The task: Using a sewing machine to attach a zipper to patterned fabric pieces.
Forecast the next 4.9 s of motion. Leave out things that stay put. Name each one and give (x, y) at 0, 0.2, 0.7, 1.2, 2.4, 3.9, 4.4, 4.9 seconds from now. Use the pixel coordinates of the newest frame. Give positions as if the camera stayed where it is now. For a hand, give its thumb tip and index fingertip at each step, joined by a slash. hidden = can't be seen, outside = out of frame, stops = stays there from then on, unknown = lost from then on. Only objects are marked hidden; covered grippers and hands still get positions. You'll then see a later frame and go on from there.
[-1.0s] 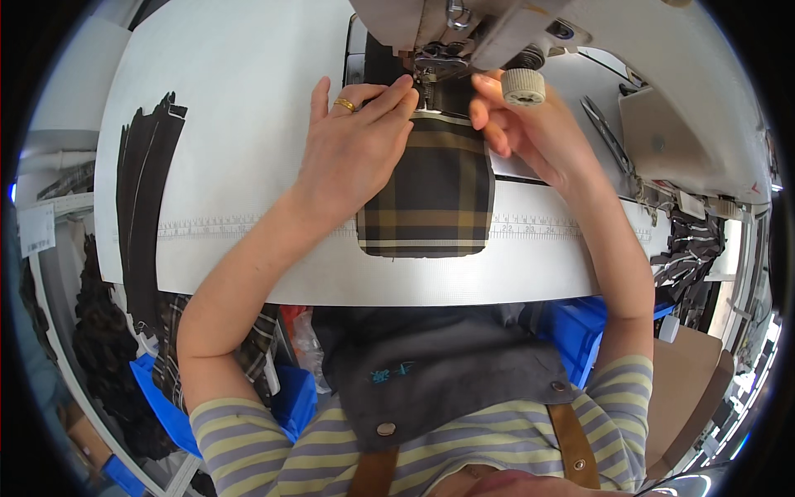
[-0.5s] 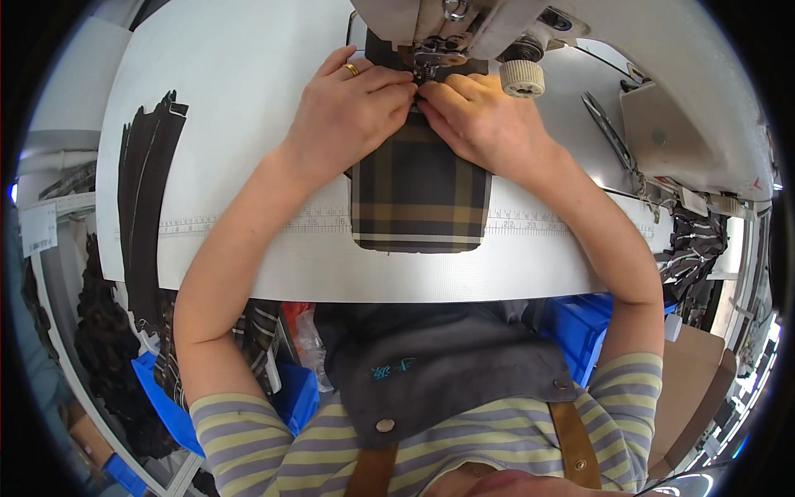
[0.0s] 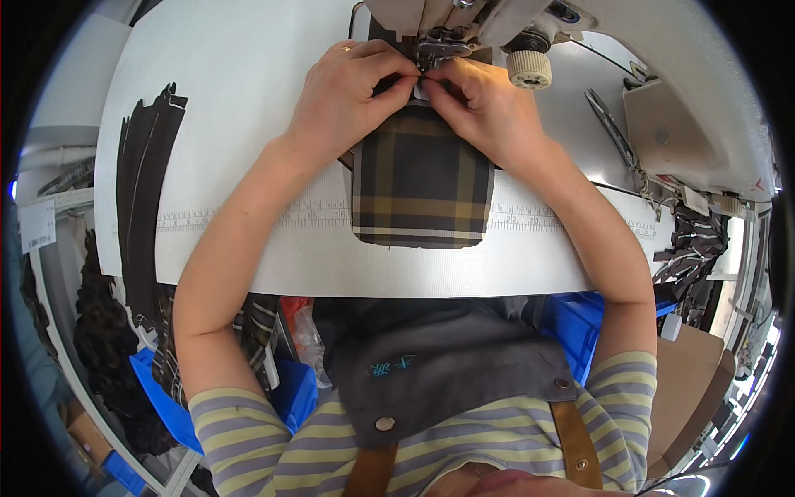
plaid fabric piece with dark zipper panel: (422, 170) (424, 169) (386, 169) (336, 121) (422, 173) (424, 170) (423, 154) (422, 151)
left hand: (408, 81)/(408, 72) (409, 72)/(409, 67) (405, 72)/(410, 70) (399, 72)/(406, 69) (409, 81)/(412, 74) (387, 103)/(416, 93) (387, 87)/(413, 80) (386, 80)/(406, 73)
right hand: (426, 96)/(434, 88) (444, 95)/(444, 85) (394, 169)/(401, 156) (347, 143)/(369, 140) (375, 219)/(374, 116) (476, 119)/(432, 94) (474, 103)/(429, 81) (471, 96)/(432, 76)

